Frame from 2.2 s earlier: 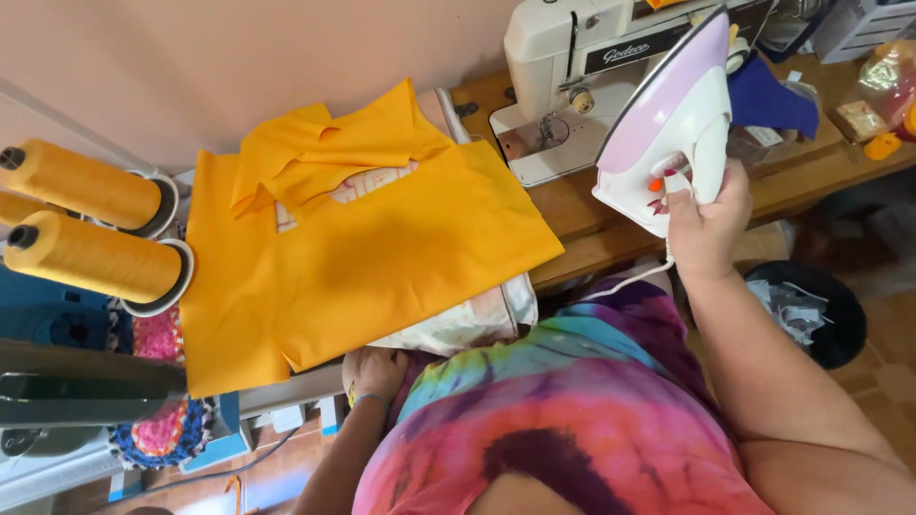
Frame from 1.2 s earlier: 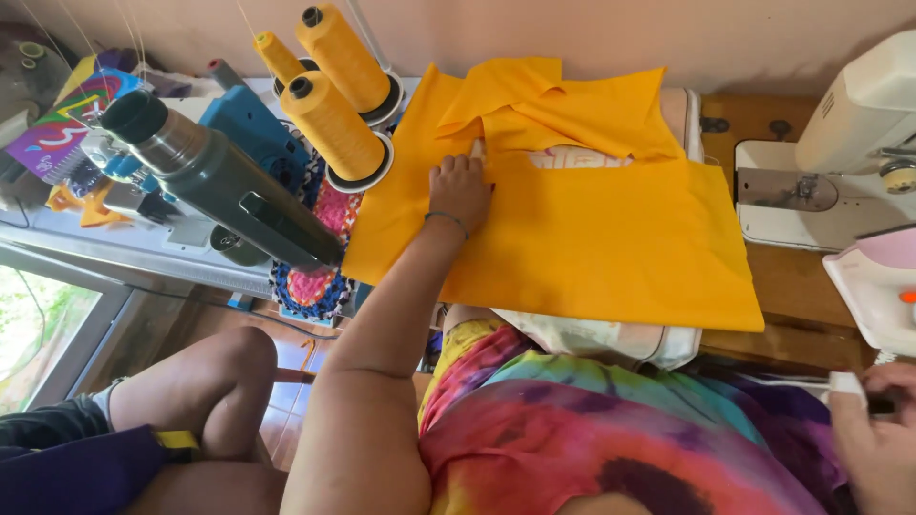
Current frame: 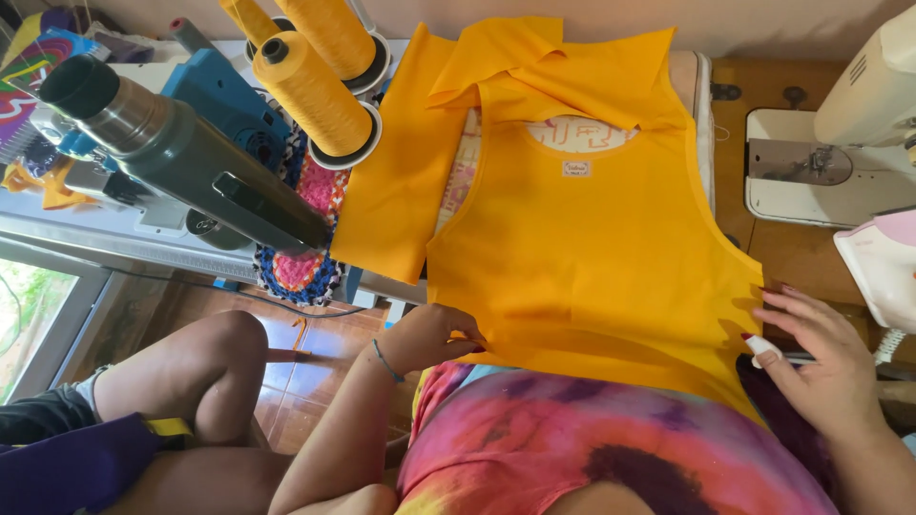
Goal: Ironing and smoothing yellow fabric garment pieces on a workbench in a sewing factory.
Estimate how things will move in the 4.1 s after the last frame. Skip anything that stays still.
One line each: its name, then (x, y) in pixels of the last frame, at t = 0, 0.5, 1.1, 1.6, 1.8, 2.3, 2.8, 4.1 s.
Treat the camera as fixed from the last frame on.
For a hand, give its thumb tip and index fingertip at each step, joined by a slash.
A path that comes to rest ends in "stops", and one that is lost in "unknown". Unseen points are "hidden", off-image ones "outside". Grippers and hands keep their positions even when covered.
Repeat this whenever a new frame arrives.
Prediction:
yellow sleeveless top: (590, 243) (594, 238) (596, 235) (592, 245) (595, 242) (586, 223) (591, 224) (592, 228)
left hand: (476, 346)/(486, 347) (576, 226)/(564, 174) (580, 195)/(562, 148) (471, 300)/(451, 317) (477, 313)/(475, 310) (507, 130)/(476, 96) (497, 125)/(476, 99) (493, 126)/(489, 117)
right hand: (755, 339)/(757, 314) (750, 268)/(751, 256) (742, 276)/(746, 260) (744, 279)/(750, 264) (747, 274)/(746, 259) (681, 139)/(699, 119) (680, 130)/(684, 113) (828, 112)/(816, 107)

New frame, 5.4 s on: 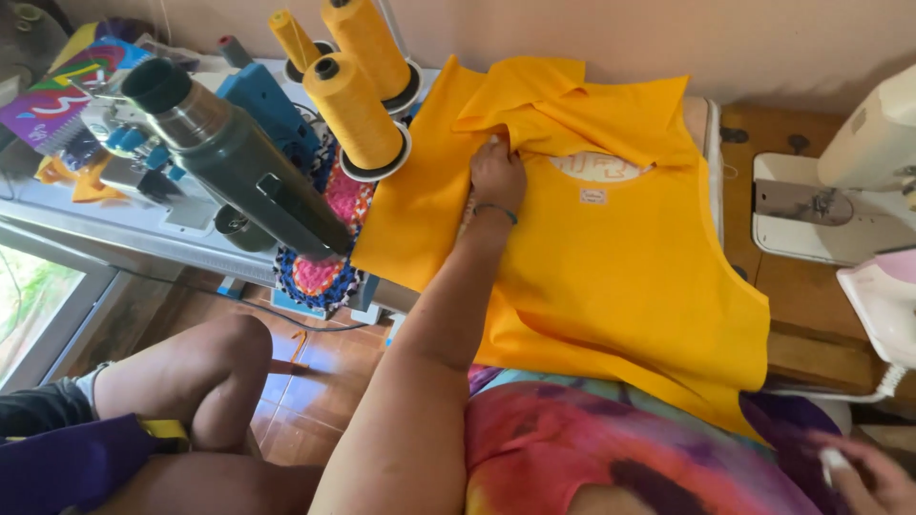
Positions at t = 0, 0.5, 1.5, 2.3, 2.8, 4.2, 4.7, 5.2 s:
yellow sleeveless top: (608, 260) (608, 256) (601, 252) (629, 295) (604, 279) (752, 315) (754, 434) (747, 431)
left hand: (513, 156)/(508, 154) (505, 147)/(507, 155) (522, 157)/(513, 141) (508, 159)/(518, 150) (503, 159)/(521, 154) (450, 127)/(467, 121) (628, 213)/(637, 227) (690, 402)/(666, 341)

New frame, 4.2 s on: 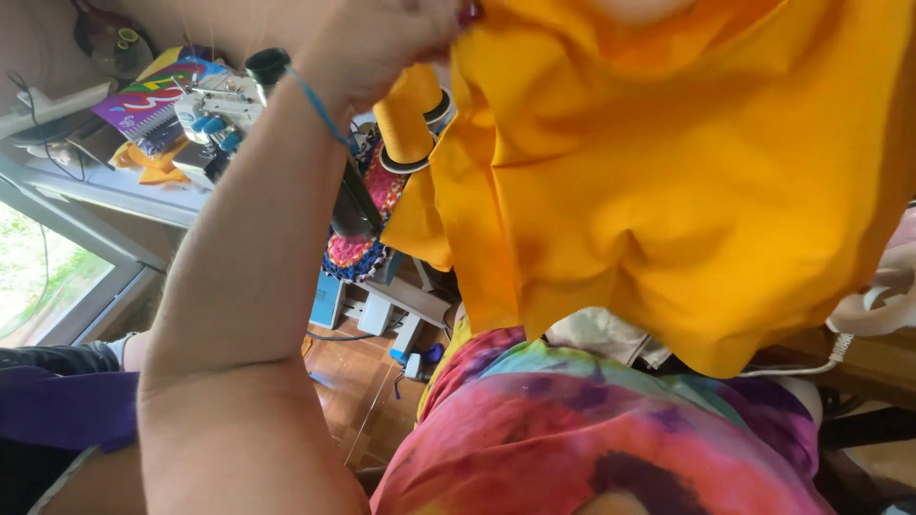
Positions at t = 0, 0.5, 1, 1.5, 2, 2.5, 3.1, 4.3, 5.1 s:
yellow sleeveless top: (666, 179) (656, 220) (658, 237) (659, 226) (651, 205) (666, 228) (612, 229) (601, 183) (610, 181)
left hand: (484, 49)/(493, 49) (573, 42)/(579, 57) (617, 197)/(602, 154) (616, 230)/(601, 224) (575, 241)/(549, 243) (471, 158)/(462, 157) (446, 118)/(433, 65) (508, 135)/(479, 113) (502, 162)/(511, 157)

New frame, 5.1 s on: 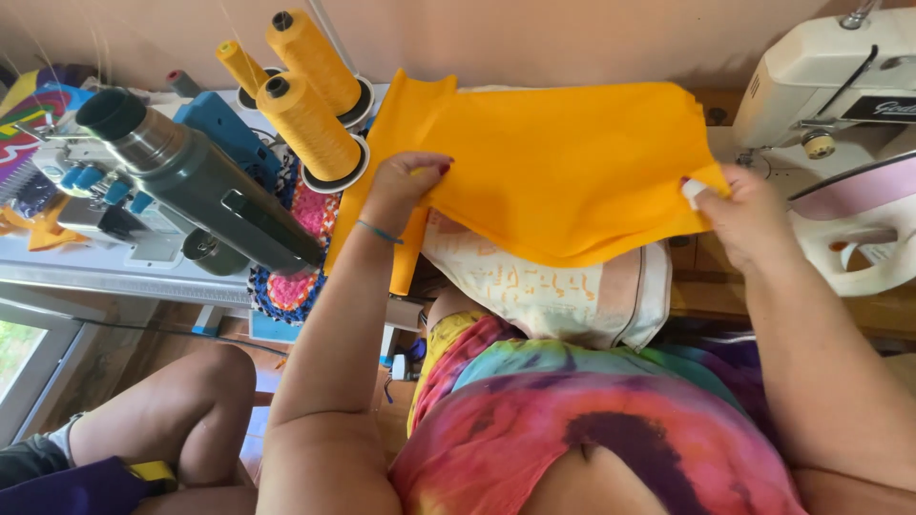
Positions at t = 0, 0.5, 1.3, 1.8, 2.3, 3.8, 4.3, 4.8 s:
yellow sleeveless top: (565, 172) (605, 196) (594, 145) (576, 106) outside (563, 174) (560, 164) (545, 162)
left hand: (442, 170)/(450, 161) outside (420, 166)/(425, 137) (439, 77)/(429, 66) outside (559, 159)/(538, 132) (560, 157)/(539, 131) (484, 133)/(469, 107)

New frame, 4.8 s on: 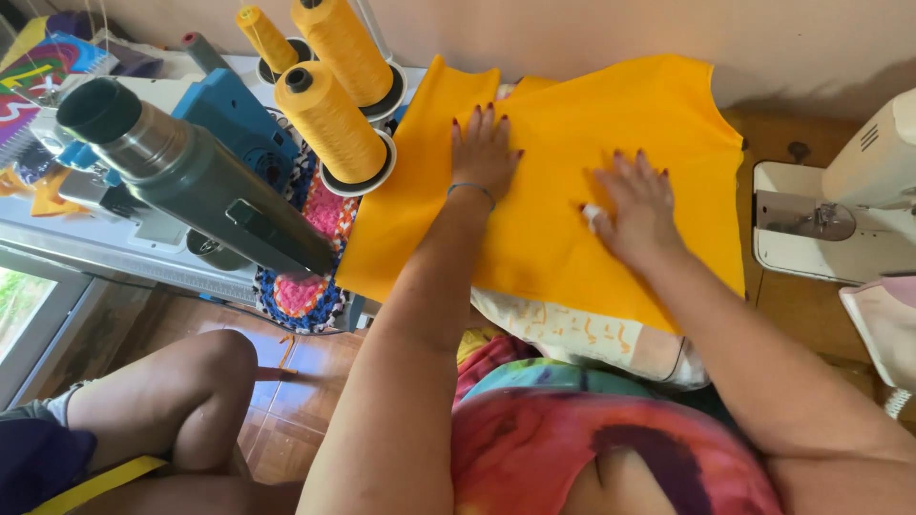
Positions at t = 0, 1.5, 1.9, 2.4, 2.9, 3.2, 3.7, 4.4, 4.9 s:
white and lilac iron: (887, 326) (887, 326) (887, 326) (678, 272) (607, 163) (586, 213) (587, 284) (552, 182) (577, 252)
left hand: (520, 149)/(506, 117) (700, 306)/(716, 249) (559, 239)/(570, 215) (511, 249)/(519, 228) (500, 352)/(498, 327) (506, 347)/(502, 325) (516, 346)/(505, 321) (501, 328)/(499, 319) (512, 333)/(499, 322)
right hand: (596, 215)/(599, 172) (877, 411)/(878, 410) outside (714, 260)/(741, 257) (593, 127)/(621, 137) (573, 192)/(598, 181) (581, 269)/(588, 251) (537, 164)/(563, 154) (560, 240)/(587, 220)

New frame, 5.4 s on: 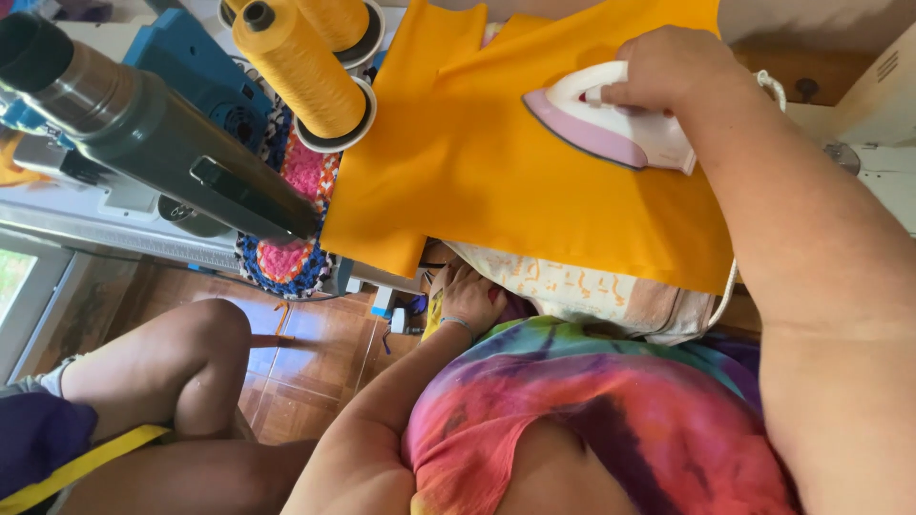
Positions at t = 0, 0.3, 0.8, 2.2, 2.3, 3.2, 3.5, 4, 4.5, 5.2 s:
white and lilac iron: (613, 120) (611, 227) (641, 135) (590, 167) (590, 139) (639, 152) (619, 195) (739, 276) outside outside
right hand: (602, 98)/(636, 92) (610, 222)/(624, 203) (634, 103)/(666, 92) (584, 139)/(605, 129) (590, 111)/(611, 100) (647, 126)/(669, 109) (618, 176)/(633, 158) (793, 288)/(807, 244) outside (804, 353)/(817, 330)

